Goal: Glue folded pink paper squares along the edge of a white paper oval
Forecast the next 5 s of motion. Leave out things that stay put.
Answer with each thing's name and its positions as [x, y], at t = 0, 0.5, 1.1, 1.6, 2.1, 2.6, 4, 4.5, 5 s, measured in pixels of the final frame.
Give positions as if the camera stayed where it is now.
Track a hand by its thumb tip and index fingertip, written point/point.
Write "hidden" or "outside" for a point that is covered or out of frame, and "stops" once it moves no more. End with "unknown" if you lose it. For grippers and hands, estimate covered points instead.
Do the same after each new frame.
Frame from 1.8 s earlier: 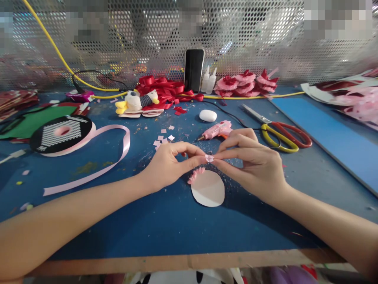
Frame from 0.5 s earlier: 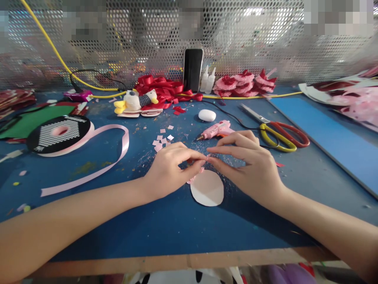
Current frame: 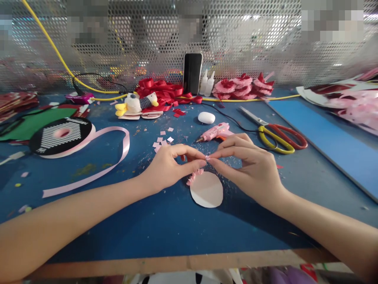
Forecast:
small pink paper square: [207, 159] [205, 159] [206, 164] [205, 162] [203, 162] [204, 160] [203, 160] [200, 156] [196, 151]
left hand: [206, 161]/[206, 160] [204, 159]/[203, 163] [207, 164]/[205, 168] [207, 163]/[205, 164] [204, 162]/[202, 167] [204, 160]/[202, 167] [203, 160]/[203, 164] [200, 156]/[196, 160] [195, 150]/[194, 156]
right hand: [212, 159]/[211, 160] [208, 164]/[208, 163] [211, 163]/[207, 164] [215, 159]/[213, 165] [209, 161]/[207, 164] [208, 166]/[205, 161] [207, 159]/[206, 162] [219, 147]/[227, 154] [266, 131]/[291, 141]

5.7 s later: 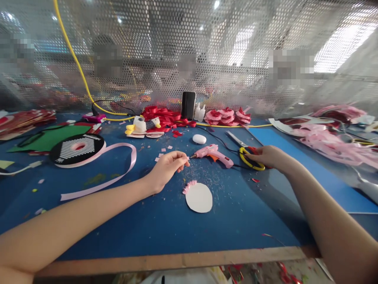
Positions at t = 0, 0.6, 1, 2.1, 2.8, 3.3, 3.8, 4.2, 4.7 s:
small pink paper square: [188, 159] [187, 159] [182, 156] hidden hidden hidden [189, 156] [189, 162] [193, 171]
red and yellow scissors: [254, 143] [260, 140] [222, 153] [212, 165] [215, 160] [213, 165] [216, 162] [248, 144] [245, 151]
left hand: [188, 158]/[187, 163] [187, 159]/[186, 163] [183, 154]/[181, 159] [186, 157]/[183, 161] [185, 152]/[181, 153] [190, 158]/[186, 158] [189, 156]/[190, 159] [189, 162]/[188, 165] [192, 172]/[191, 175]

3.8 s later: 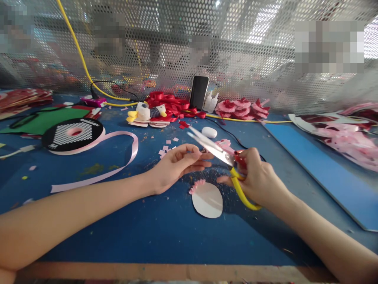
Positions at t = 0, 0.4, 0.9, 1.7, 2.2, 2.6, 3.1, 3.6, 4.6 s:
small pink paper square: [201, 153] [200, 160] [205, 171] hidden hidden hidden [215, 202] [210, 187] [206, 180]
red and yellow scissors: [233, 162] [268, 143] [268, 152] stops
pink hot glue gun: [223, 146] [223, 146] [223, 146] [223, 158] [221, 158] [222, 157] [228, 146] [224, 150] [223, 148]
left hand: [202, 154]/[201, 156] [200, 159]/[198, 162] [203, 172]/[201, 175] [198, 203]/[196, 209] [197, 203]/[196, 209] [199, 203]/[196, 209] [207, 199]/[207, 201] [206, 187]/[206, 188] [204, 195]/[202, 178]
right hand: [220, 170]/[239, 159] [262, 145]/[275, 148] [221, 157]/[232, 161] [230, 167]/[234, 163] [229, 165]/[235, 164] [231, 164]/[231, 158] [235, 155]/[235, 135] [226, 161]/[224, 153] [214, 176]/[211, 179]

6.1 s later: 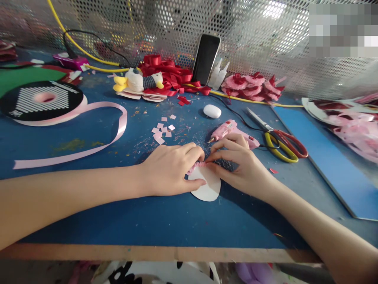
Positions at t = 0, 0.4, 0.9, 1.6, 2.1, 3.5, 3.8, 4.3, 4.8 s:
left hand: [202, 180]/[198, 162] [201, 180]/[197, 163] [202, 180]/[197, 161] [166, 119]/[170, 123] [173, 117]/[175, 118] [187, 143]/[190, 145] [187, 143]/[189, 146] [187, 144]/[190, 147] [188, 144]/[192, 148]
right hand: [209, 163]/[207, 166] [211, 162]/[207, 165] [213, 167]/[210, 167] [221, 157]/[216, 159] [238, 139]/[235, 143] [228, 141]/[234, 132] [223, 143]/[229, 133] [225, 141]/[228, 131] [232, 138]/[230, 126]

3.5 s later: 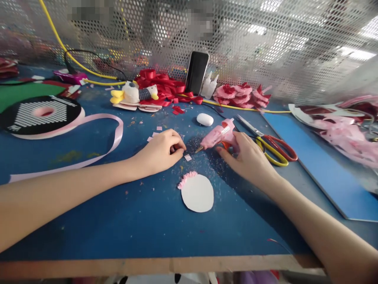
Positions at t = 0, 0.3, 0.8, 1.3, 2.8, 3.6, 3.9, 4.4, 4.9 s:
small pink paper square: [188, 158] [188, 158] [188, 157] [188, 157] [189, 158] [192, 153] [196, 155] [199, 159] [199, 160]
left hand: [181, 150]/[184, 153] [181, 151]/[184, 154] [181, 151]/[184, 154] [182, 152]/[186, 155] [187, 155]/[192, 156] [190, 150]/[192, 155] [192, 154]/[192, 144] [196, 160]/[190, 145] [195, 162]/[191, 148]
right hand: [220, 148]/[226, 138] [216, 149]/[221, 140] [217, 148]/[220, 138] [223, 145]/[220, 133] [222, 143]/[230, 129] [212, 148]/[206, 148] [204, 159]/[201, 157] [203, 162]/[203, 162] [203, 162]/[202, 163]

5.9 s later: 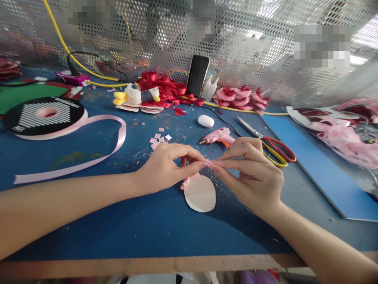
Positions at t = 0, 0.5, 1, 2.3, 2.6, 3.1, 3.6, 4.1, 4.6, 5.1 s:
small pink paper square: [209, 163] [203, 165] [211, 159] [195, 160] [194, 164] [193, 163] [194, 163] [193, 163] [193, 162] [199, 158]
left hand: [204, 164]/[205, 165] [196, 166]/[198, 168] [202, 160]/[206, 162] [195, 160]/[190, 164] [194, 162]/[189, 166] [192, 161]/[189, 164] [189, 161]/[189, 165] [190, 161]/[189, 166] [191, 161]/[188, 165] [196, 157]/[193, 161]
right hand: [213, 164]/[212, 166] [206, 164]/[206, 168] [214, 160]/[212, 160] [218, 149]/[222, 140] [221, 146]/[229, 148] [223, 150]/[234, 150] [223, 149]/[227, 149] [225, 149]/[229, 150] [227, 147]/[227, 141] [226, 144]/[230, 131]

